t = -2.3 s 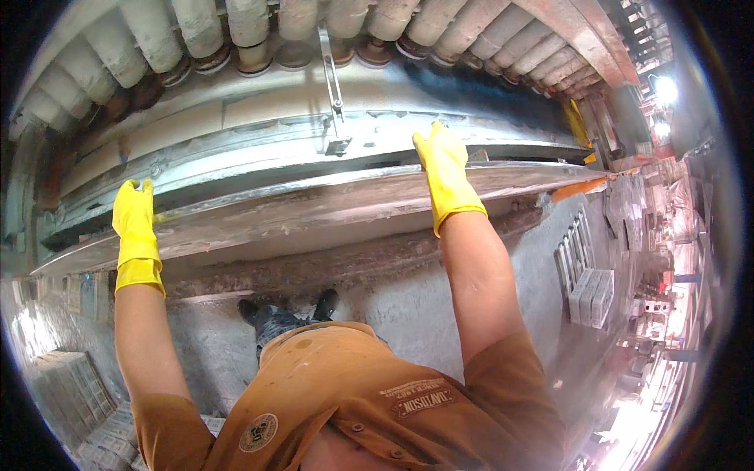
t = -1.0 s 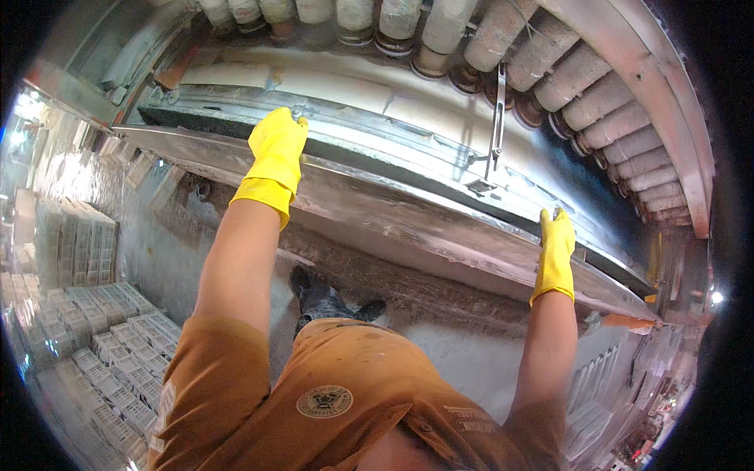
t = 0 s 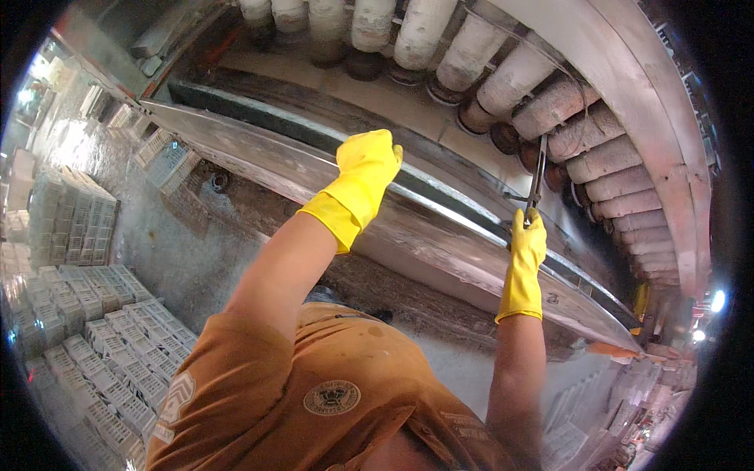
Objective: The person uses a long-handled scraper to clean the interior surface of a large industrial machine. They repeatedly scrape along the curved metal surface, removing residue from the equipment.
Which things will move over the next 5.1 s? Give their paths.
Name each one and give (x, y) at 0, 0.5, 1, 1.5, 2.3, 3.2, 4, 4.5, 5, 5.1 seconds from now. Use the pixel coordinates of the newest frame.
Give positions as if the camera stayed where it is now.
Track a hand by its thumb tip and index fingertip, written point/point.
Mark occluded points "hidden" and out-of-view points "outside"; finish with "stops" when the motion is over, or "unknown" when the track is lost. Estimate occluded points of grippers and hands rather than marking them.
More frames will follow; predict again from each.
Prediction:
long metal scraper bar with slotted bracket: (430, 180) (415, 164) (376, 148) (367, 145) (379, 150) (394, 145) (416, 156) (417, 161) stops
left hand: (398, 148)/(382, 144) (349, 139)/(335, 125) (237, 84)/(225, 84) (238, 86)/(226, 87) stops
right hand: (520, 211)/(531, 211) (519, 202)/(524, 211) (526, 201)/(533, 211) (521, 210)/(529, 220) (525, 216)/(530, 222) stops

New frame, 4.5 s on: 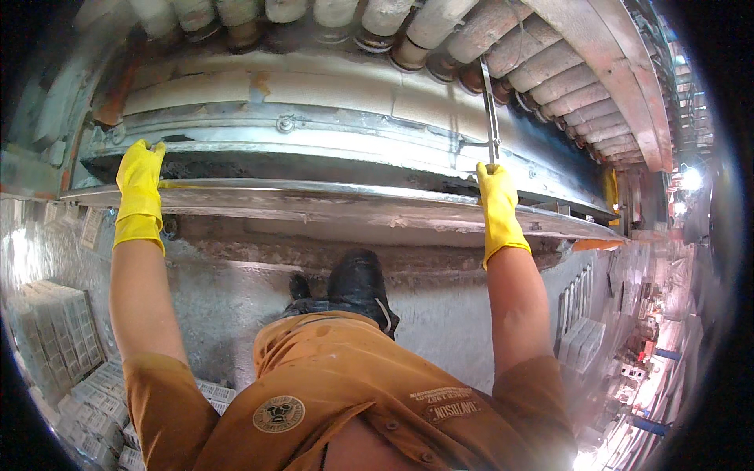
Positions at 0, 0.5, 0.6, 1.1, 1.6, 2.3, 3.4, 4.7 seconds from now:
long metal scraper bar with slotted bracket: (365, 148) (366, 148) (369, 149) (371, 147) (378, 140) (380, 136) (387, 144) (518, 177)
left hand: (160, 143)/(145, 145) (159, 140)/(144, 143) (159, 139)/(144, 143) (161, 135)/(147, 139) (165, 127)/(149, 130) (167, 124)/(151, 129) (169, 124)/(156, 130) (374, 134)/(346, 125)
right hand: (480, 165)/(485, 172) (477, 162)/(483, 169) (477, 162)/(483, 169) (477, 158)/(483, 164) (480, 150)/(487, 157) (480, 147)/(488, 154) (479, 152)/(486, 159) (581, 211)/(598, 201)

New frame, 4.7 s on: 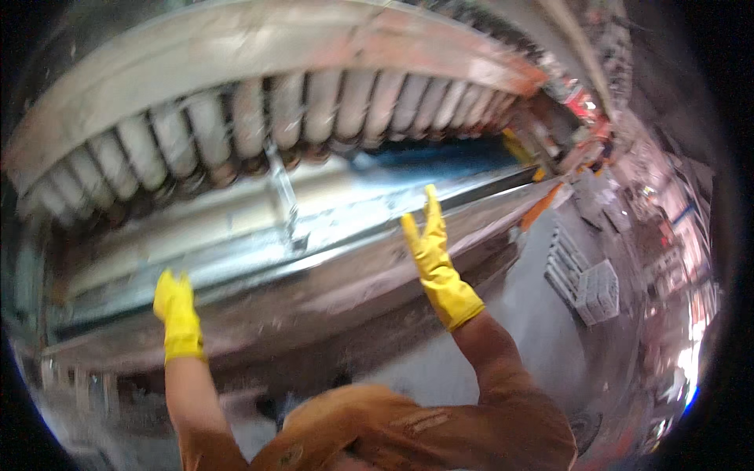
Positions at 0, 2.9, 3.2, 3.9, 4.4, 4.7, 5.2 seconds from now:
long metal scraper bar with slotted bracket: (295, 241) (266, 226) (266, 217) (279, 229) (287, 242) (279, 244) (257, 252)
left hand: (183, 272)/(167, 272) (162, 251)/(149, 255) (160, 246)/(147, 250) (157, 252)/(145, 257) (159, 270)/(146, 274) (163, 272)/(148, 274) (177, 266)/(166, 272)

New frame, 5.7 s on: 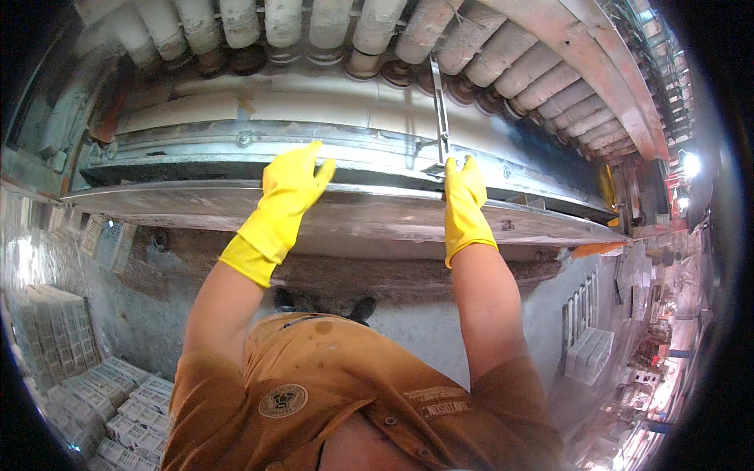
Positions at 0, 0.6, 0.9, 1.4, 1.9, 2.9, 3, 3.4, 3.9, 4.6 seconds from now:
long metal scraper bar with slotted bracket: (359, 159) (350, 156) (346, 156) (325, 158) (324, 163) (317, 162) (318, 162) (317, 160) (308, 160) (309, 163)
left hand: (328, 164)/(313, 148) (141, 157)/(130, 158) stops
right hand: (450, 158)/(468, 159) (458, 158)/(474, 165) (458, 166)/(473, 171) (456, 169)/(472, 173) (456, 170)/(471, 173) (461, 165)/(473, 171) (460, 164)/(474, 170) (460, 164)/(475, 168) (460, 163)/(475, 168) (465, 169)/(478, 174)

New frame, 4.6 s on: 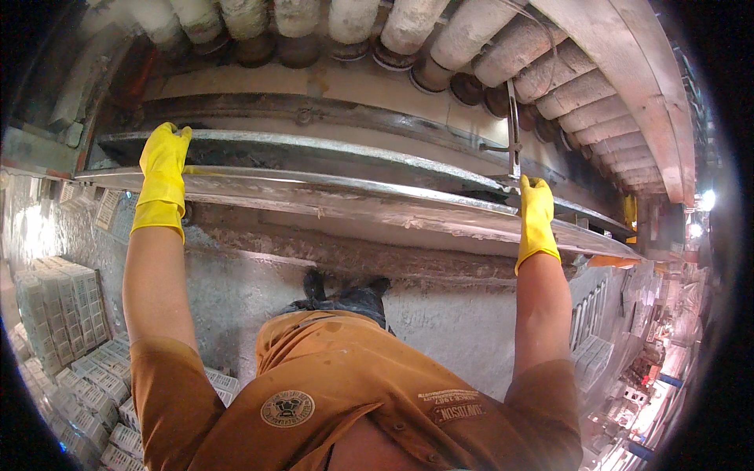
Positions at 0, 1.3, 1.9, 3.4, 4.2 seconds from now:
long metal scraper bar with slotted bracket: (389, 153) (400, 146) (396, 141) (398, 154) (418, 148)
right hand: (522, 175)/(530, 181) (520, 176)/(528, 182) (521, 175)/(531, 181) (519, 174)/(527, 179) (512, 159)/(524, 167)

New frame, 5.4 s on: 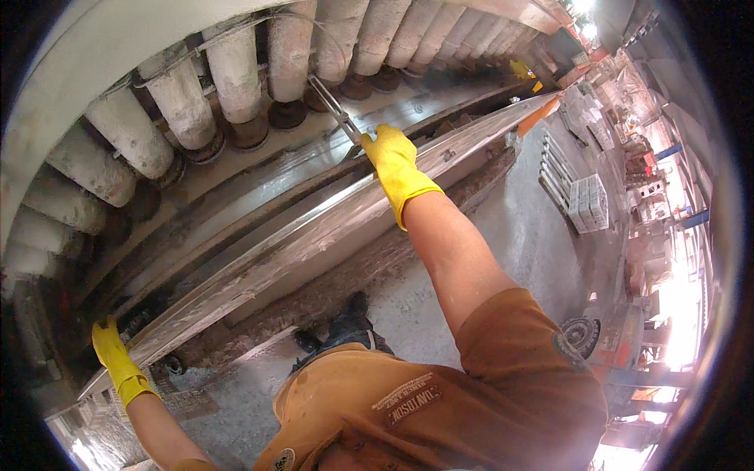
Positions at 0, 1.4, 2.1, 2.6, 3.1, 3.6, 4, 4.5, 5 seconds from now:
long metal scraper bar with slotted bracket: (289, 191) (278, 189) (260, 201) (254, 208) (257, 211) (257, 213) (254, 214) (248, 213) (247, 211)

